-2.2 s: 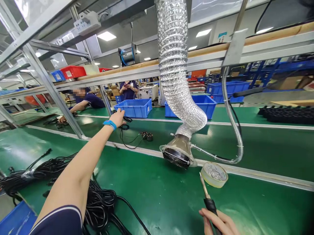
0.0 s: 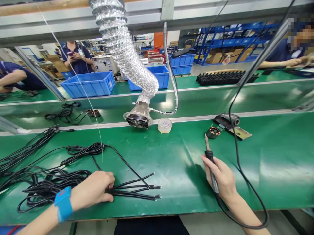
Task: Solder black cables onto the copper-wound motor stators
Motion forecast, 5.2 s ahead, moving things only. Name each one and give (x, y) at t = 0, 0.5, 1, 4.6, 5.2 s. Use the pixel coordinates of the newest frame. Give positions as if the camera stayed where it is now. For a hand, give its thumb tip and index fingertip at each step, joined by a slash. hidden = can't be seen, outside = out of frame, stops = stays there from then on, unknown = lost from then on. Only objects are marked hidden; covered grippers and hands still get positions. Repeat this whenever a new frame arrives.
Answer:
soldering iron: (211, 164) (211, 168) (212, 168) hidden (170, 153)
bunch of black cables: (66, 188) (66, 187) (74, 187) hidden (78, 178)
copper-wound motor stator: (213, 133) (213, 133) (213, 133) hidden (161, 150)
left hand: (111, 199)/(108, 191) (115, 183)/(121, 178) (145, 191)/(153, 185) unknown

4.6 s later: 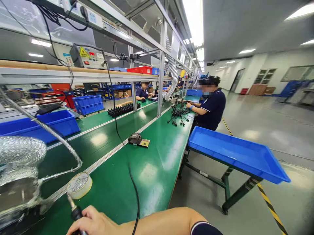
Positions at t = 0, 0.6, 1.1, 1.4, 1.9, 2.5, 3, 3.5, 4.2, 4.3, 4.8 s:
soldering iron: hidden (81, 229) (78, 230) (79, 229) (87, 216) outside outside outside outside outside outside
copper-wound motor stator: hidden outside outside outside (67, 232) outside outside outside outside outside outside

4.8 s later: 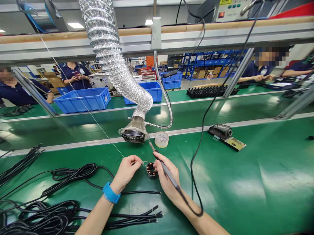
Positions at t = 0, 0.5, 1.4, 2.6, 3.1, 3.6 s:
soldering iron: (166, 170) (172, 174) (175, 172) (153, 168) (176, 177) (176, 177)
right hand: (158, 162)/(153, 154) (160, 165)/(153, 167) (162, 163)/(155, 165) (150, 166)/(143, 158) (163, 167)/(157, 171) (163, 168)/(155, 173)

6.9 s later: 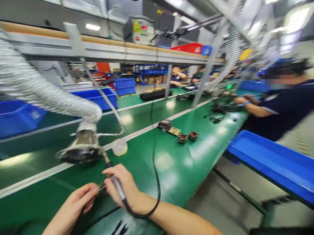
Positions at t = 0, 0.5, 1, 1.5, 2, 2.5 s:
soldering iron: (115, 180) (133, 185) stops
left hand: (103, 187)/(98, 199) (99, 184)/(95, 193) (99, 182)/(96, 191) (98, 183)/(95, 192) (98, 183)/(95, 192) (97, 185)/(94, 193)
right hand: (107, 184)/(104, 174) (120, 176)/(112, 192) (117, 177)/(110, 193) (120, 174)/(112, 188) stops

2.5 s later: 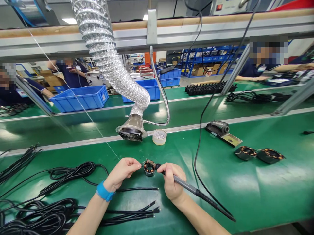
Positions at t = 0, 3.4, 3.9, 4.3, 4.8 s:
soldering iron: (179, 181) (245, 168) (164, 171) (171, 169) (168, 168)
copper-wound motor stator: (245, 153) (226, 162) (157, 168) (160, 166) (158, 169)
thin solder wire: (75, 95) hidden (81, 100) stops
left hand: (144, 164)/(139, 169) (153, 176)/(149, 175) (157, 178)/(155, 182) (156, 176)/(153, 183) (153, 172)/(151, 180)
right hand: (169, 166)/(159, 173) (236, 166)/(235, 155) (163, 175)/(155, 163) (166, 174)/(163, 158) (161, 178)/(161, 160)

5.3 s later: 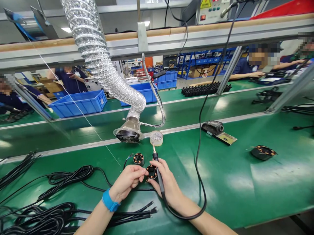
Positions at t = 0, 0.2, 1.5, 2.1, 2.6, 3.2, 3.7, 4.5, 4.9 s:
soldering iron: (158, 170) (156, 171) (156, 170) (160, 170) (163, 167) (159, 165) (155, 166) (153, 165) (150, 165)
black cable with stripped end: (96, 189) (96, 189) (96, 189) (96, 189) (96, 189) (89, 187) stops
copper-wound motor stator: (151, 172) (149, 174) (149, 173) (152, 171) (155, 169) (151, 168) (149, 168) (147, 169) (145, 169)
thin solder wire: (76, 106) (76, 106) (76, 106) (76, 106) (86, 119) (72, 113) (67, 101) (68, 104) (68, 104)
left hand: (147, 169)/(148, 175) (146, 167)/(145, 173) (146, 166)/(145, 174) (150, 175)/(148, 181) (148, 181)/(145, 186) (142, 172)/(140, 178) (143, 172)/(143, 173) (141, 166)/(140, 170) (143, 170)/(142, 175)
right hand: (153, 179)/(150, 163) (149, 181)/(148, 164) (150, 181)/(149, 166) (152, 177)/(152, 163) (155, 174)/(156, 160) (153, 173)/(153, 160) (146, 170)/(147, 158) (143, 166)/(144, 156) (144, 166)/(141, 158)

